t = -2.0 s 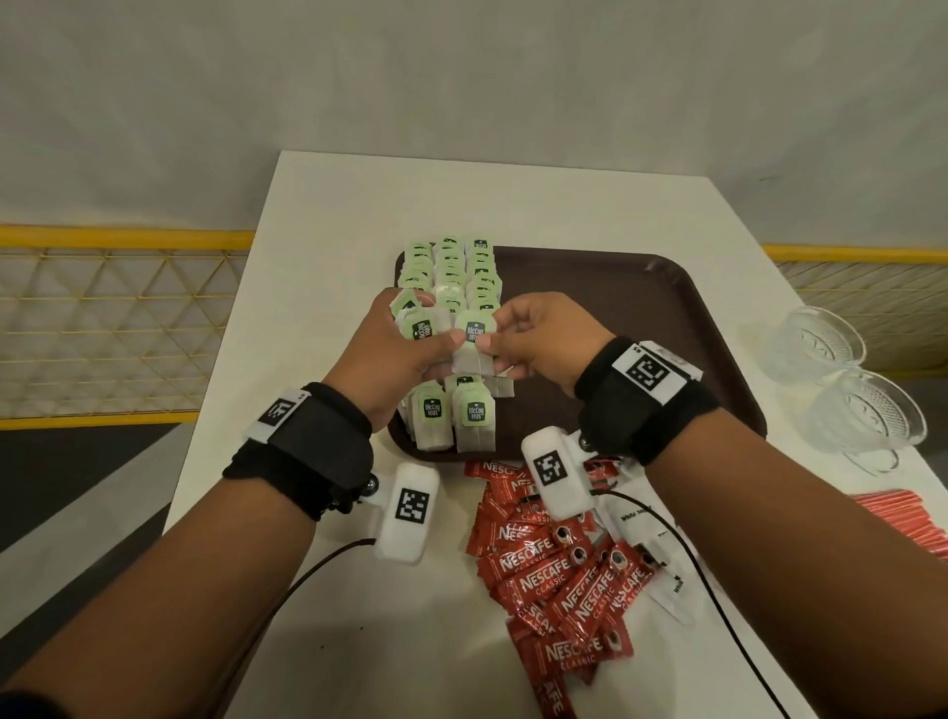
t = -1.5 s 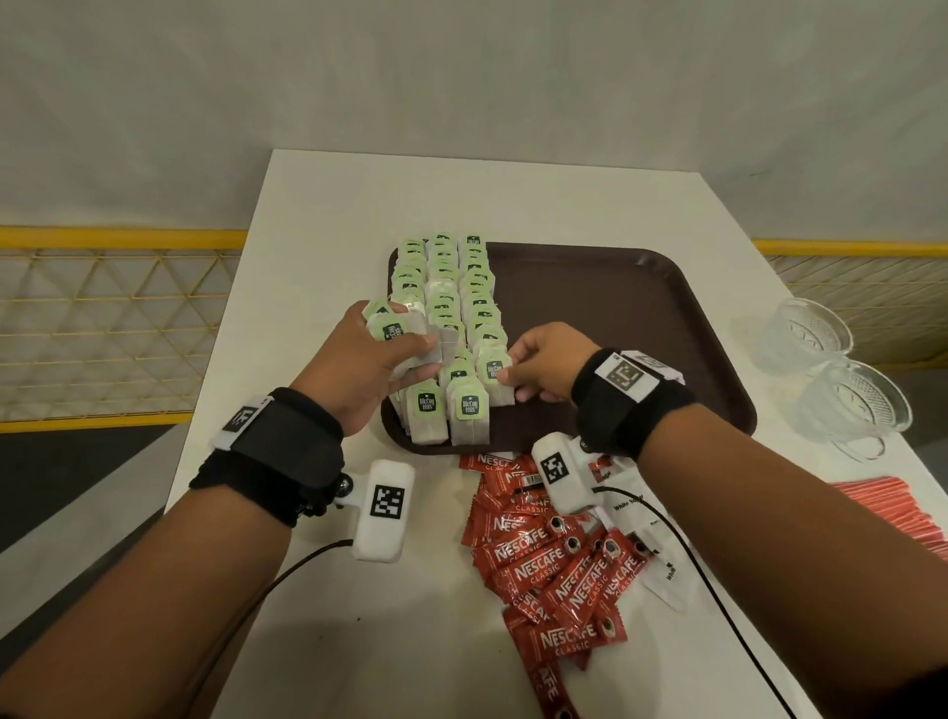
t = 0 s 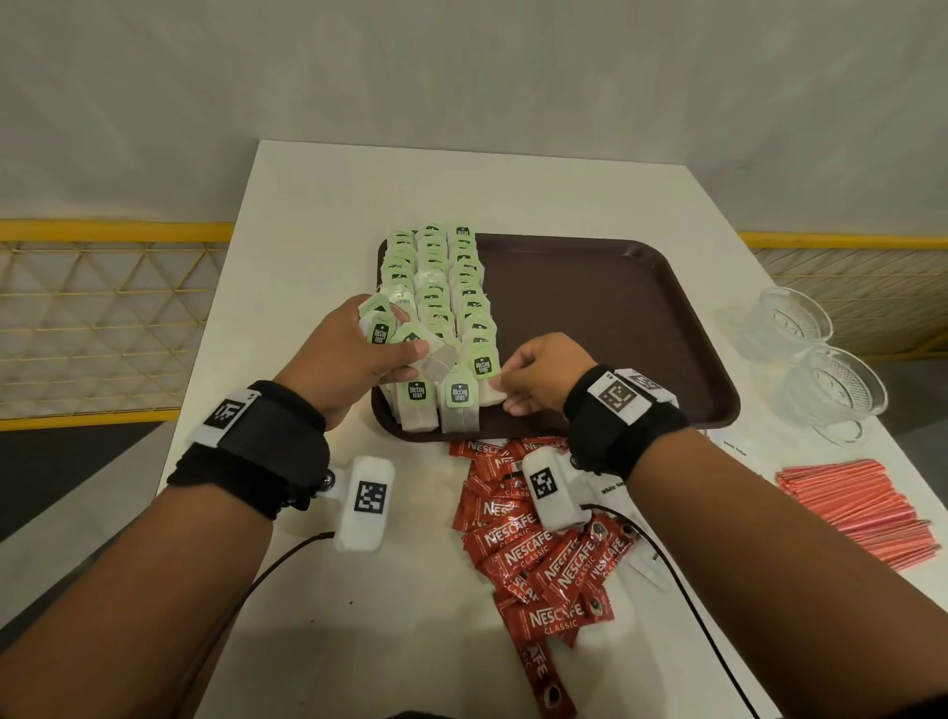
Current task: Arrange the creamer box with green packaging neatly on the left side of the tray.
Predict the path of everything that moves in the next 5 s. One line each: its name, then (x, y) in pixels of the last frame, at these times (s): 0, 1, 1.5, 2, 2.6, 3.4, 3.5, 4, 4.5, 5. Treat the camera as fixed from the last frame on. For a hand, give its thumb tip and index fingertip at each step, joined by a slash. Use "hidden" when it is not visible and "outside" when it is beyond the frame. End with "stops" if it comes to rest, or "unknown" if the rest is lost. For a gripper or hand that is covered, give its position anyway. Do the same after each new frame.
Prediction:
green-tagged tea bag: hidden (478, 361) (495, 384) (495, 392) hidden hidden hidden hidden hidden hidden
green-tagged tea bag: hidden hidden (433, 355) (454, 376) (502, 401) (491, 394) (491, 391) (494, 397) (494, 397) hidden
green-tagged tea bag: hidden hidden hidden hidden hidden hidden hidden (442, 377) (475, 360) (501, 396)
bunch of green-tagged tea bags: (397, 332) (424, 337) (385, 342) (399, 357) (420, 382) (415, 381) (414, 380) (419, 363) (442, 350) (435, 363)
left hand: (424, 343)/(410, 313) (458, 342)/(457, 325) (421, 348)/(407, 334) (440, 368)/(425, 347) (422, 364)/(446, 362) (413, 358)/(434, 351) (413, 358)/(434, 349) (449, 378)/(450, 364) (450, 345)/(459, 338) (432, 348)/(426, 357)
right hand: (492, 384)/(499, 381) (487, 367)/(492, 364) (505, 386)/(509, 384) (493, 362)/(505, 368) (501, 404)/(511, 397) (501, 405)/(507, 399) (502, 392)/(506, 390) (478, 361)/(494, 373) (496, 349)/(497, 350) (506, 370)/(500, 368)

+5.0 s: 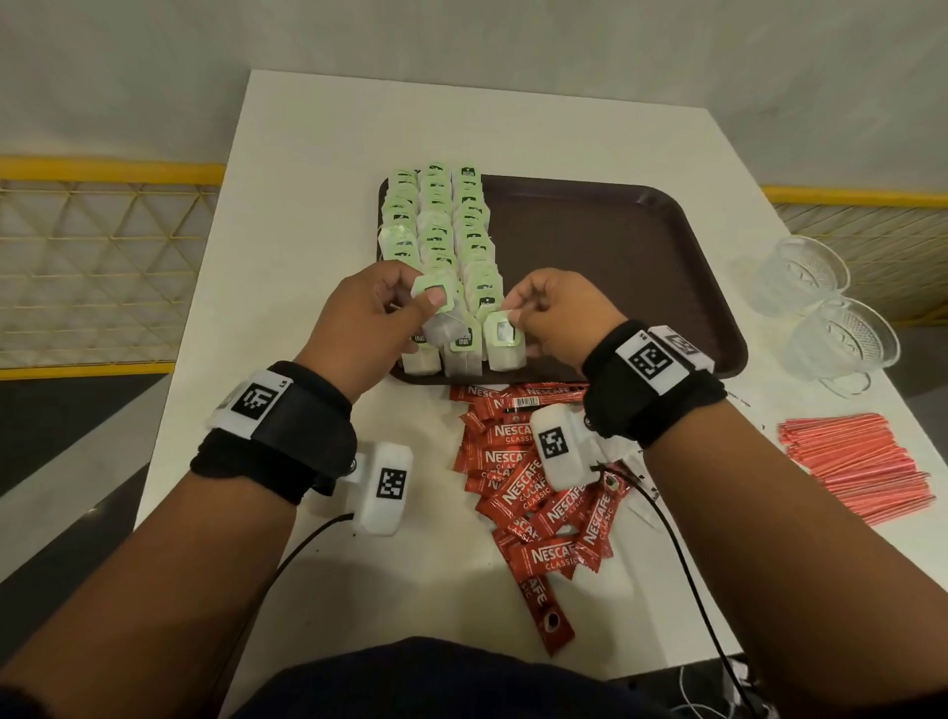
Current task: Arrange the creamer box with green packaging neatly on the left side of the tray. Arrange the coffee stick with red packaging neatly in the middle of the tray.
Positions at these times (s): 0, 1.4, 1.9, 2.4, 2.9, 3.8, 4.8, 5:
bunch of green-tagged tea bags: (438, 304) hidden (422, 346) stops
red Nescafe coffee stick: hidden hidden hidden hidden hidden (606, 325) (518, 191) (516, 191)
left hand: (436, 286)/(429, 296) (494, 317)/(488, 325) (569, 492)/(533, 411) (569, 510)/(527, 441) (543, 496)/(529, 459) (582, 316)/(575, 282) (439, 144)/(441, 141) (441, 151)/(446, 147)
right hand: (511, 314)/(505, 311) (547, 347)/(557, 340) (612, 511)/(575, 471) (590, 502)/(577, 470) (579, 487)/(568, 469) (590, 323)/(598, 307) (539, 196)/(546, 206) (534, 193)/(546, 203)

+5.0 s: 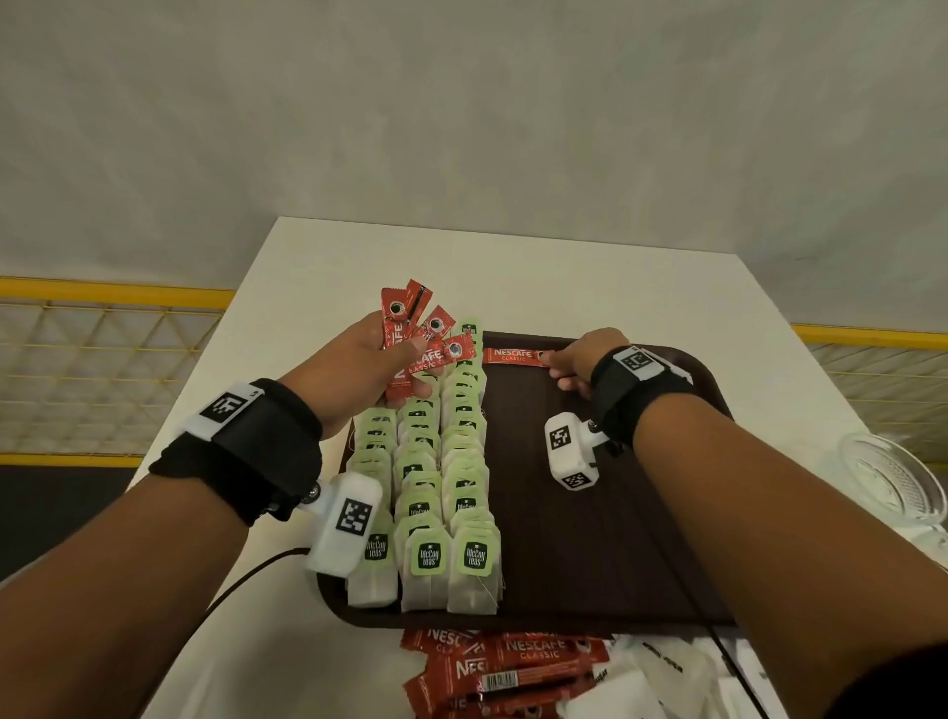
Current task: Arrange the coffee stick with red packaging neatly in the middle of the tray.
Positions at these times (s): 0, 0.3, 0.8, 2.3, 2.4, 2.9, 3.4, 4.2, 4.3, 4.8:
red Nescafe coffee stick: (441, 354) (461, 353) (536, 367) (520, 371) stops
red Nescafe coffee stick: (432, 329) (452, 328) (443, 325) (522, 391) stops
red Nescafe coffee stick: (394, 325) (416, 325) (412, 313) (437, 317) (438, 318) (476, 381) (528, 381) (523, 405) stops
red Nescafe coffee stick: (415, 304) (437, 302) (430, 295) (456, 311) (457, 313) (490, 347) (466, 341) (485, 377) (500, 382) (530, 432)
left hand: (425, 333)/(434, 324) (446, 333)/(454, 326) (443, 318)/(447, 317) (457, 337)/(459, 342) (456, 341)/(456, 347) (485, 368)/(496, 385) (460, 324)/(470, 369) (471, 376)/(477, 372) (483, 380)/(488, 375) (455, 378)/(462, 370)
right hand: (540, 355)/(552, 367) (511, 317)/(513, 342) (568, 371)/(567, 375) (546, 392)/(563, 400) (540, 388)/(560, 398) (506, 344)/(511, 334) (558, 385)/(558, 385) (535, 357)/(536, 380) (527, 371)/(528, 375) (568, 434)/(569, 437)

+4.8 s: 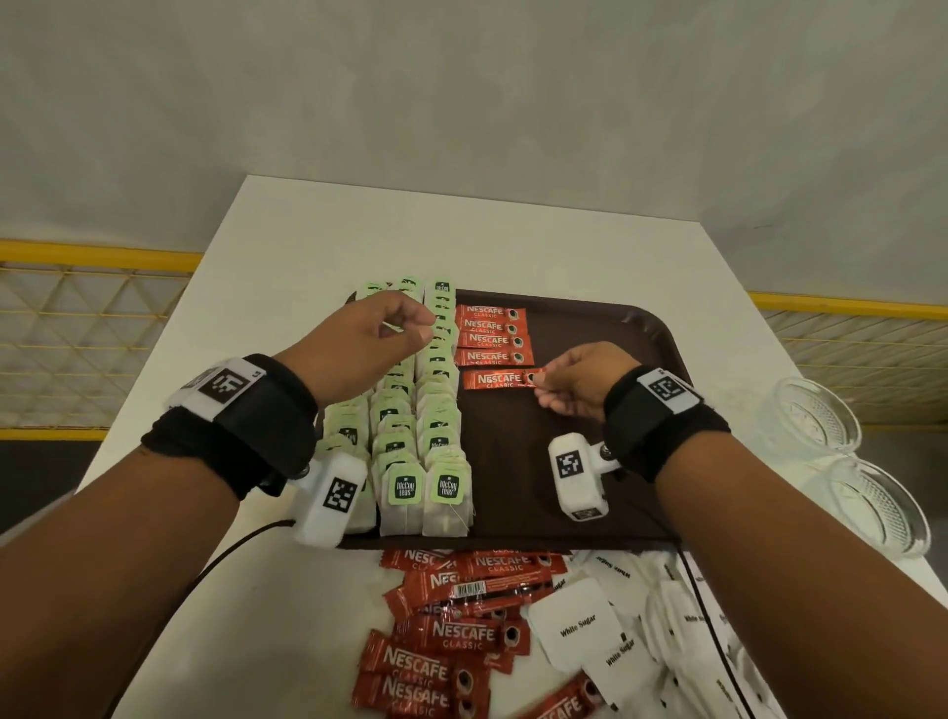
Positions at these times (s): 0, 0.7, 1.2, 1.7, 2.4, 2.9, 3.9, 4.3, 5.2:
red Nescafe coffee stick: hidden hidden hidden hidden (488, 510) (495, 447) (475, 367) (525, 380) (495, 396)
red Nescafe coffee stick: hidden hidden hidden hidden (488, 473) (502, 430) (455, 371) (438, 350) (458, 382)
red Nescafe coffee stick: hidden hidden hidden hidden (433, 444) (429, 387) (400, 320) (371, 308) (386, 332)
red Nescafe coffee stick: hidden hidden hidden hidden (460, 449) (454, 388) (421, 320) (396, 308) (411, 333)
left hand: (429, 324)/(436, 317) (467, 531)/(463, 530) (446, 610)/(432, 571) (413, 609)/(418, 574) (449, 477)/(469, 461) (468, 421)/(465, 391) (435, 351)/(427, 319) (412, 338)/(408, 315) (425, 363)/(425, 333)
right hand: (536, 380)/(537, 384) (512, 554)/(517, 541) (498, 632)/(484, 595) (484, 632)/(475, 580) (499, 519)/(502, 521) (532, 445)/(511, 429) (519, 377)/(519, 370) (565, 391)/(557, 385) (489, 355)/(495, 371)

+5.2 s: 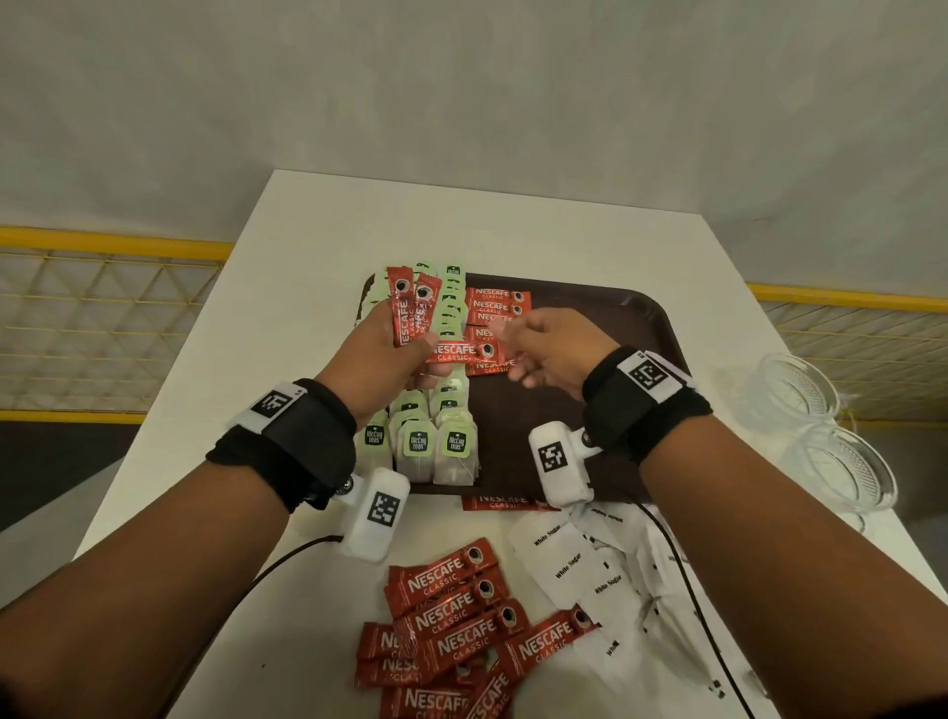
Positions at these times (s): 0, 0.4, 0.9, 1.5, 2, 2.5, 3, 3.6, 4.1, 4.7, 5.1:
red Nescafe coffee stick: (465, 351) (519, 378) (501, 381) stops
red Nescafe coffee stick: (401, 304) (398, 302) (395, 310) (496, 381) (508, 401) stops
red Nescafe coffee stick: (424, 305) (421, 305) (419, 316) (440, 323) (432, 341) (469, 378) (540, 414) (510, 419) stops
red Nescafe coffee stick: (507, 503) (507, 503) (507, 503) (507, 503) (507, 503) (507, 503) (507, 503) (507, 503) (481, 508) (473, 521) (476, 525)
bunch of red Nescafe sticks: hidden hidden hidden hidden hidden hidden (451, 598) (451, 598) (451, 598) (458, 576) (459, 565)
left hand: (436, 332)/(435, 306) (420, 320)/(430, 306) (409, 339)/(420, 328) (434, 354)/(453, 364) (421, 342)/(421, 355) (451, 377)/(449, 379) (447, 367)/(444, 361) (447, 404)/(443, 402) (460, 587)/(439, 562) (446, 607)/(441, 550) (442, 596)/(443, 549)
right hand: (493, 327)/(499, 343) (544, 378)/(548, 377) (510, 378)/(537, 377) (529, 367)/(529, 360) (529, 395)/(546, 396) (498, 362)/(505, 370) (577, 418)/(572, 419) (537, 411)/(554, 424) (508, 521)/(503, 525) (492, 527)/(488, 513) (490, 533)/(487, 514)

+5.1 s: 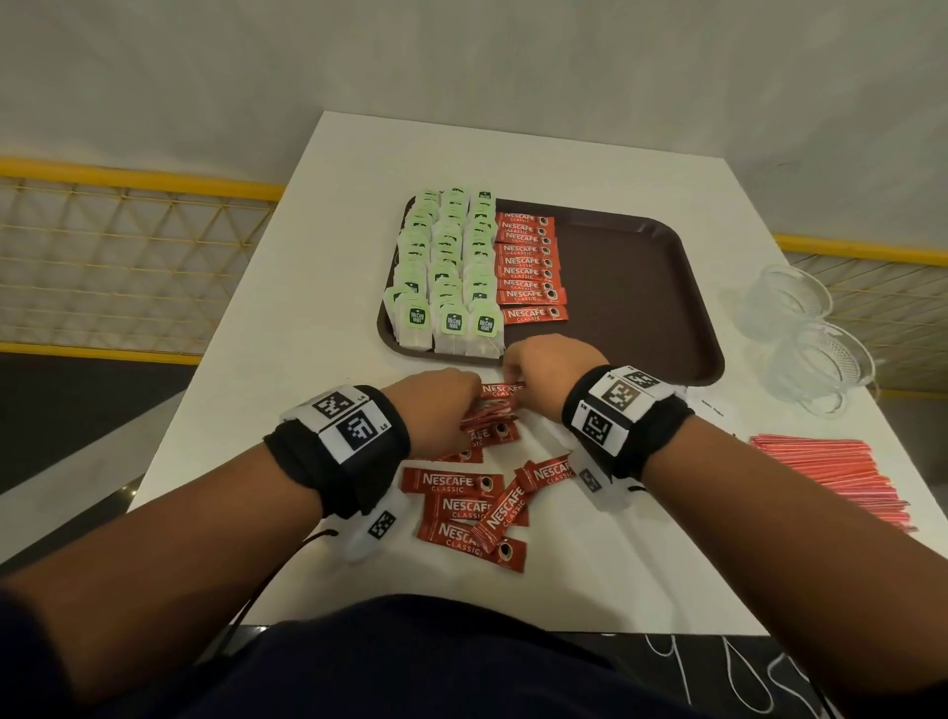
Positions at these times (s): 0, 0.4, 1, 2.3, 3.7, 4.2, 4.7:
red Nescafe coffee stick: (502, 391) (489, 380) (524, 340) (534, 334) (536, 319) stops
red Nescafe coffee stick: hidden hidden (478, 310) (486, 276) (536, 339) stops
red Nescafe coffee stick: hidden hidden hidden hidden hidden (509, 336) (542, 352)
bunch of red Nescafe sticks: (487, 414) (481, 406) (456, 300) (460, 253) (474, 266) (519, 298) (481, 270)
left hand: (473, 434)/(474, 405) (470, 412)/(458, 409) (474, 309)/(482, 307) (481, 270)/(479, 265) (489, 284)/(486, 282) (528, 319)/(538, 313) (495, 288)/(492, 295)
right hand: (514, 393)/(511, 381) (511, 368)/(508, 376) (533, 343)/(526, 328) (549, 325)/(567, 323) (550, 337)/(570, 337) (534, 317)/(537, 313) (568, 344)/(582, 351)

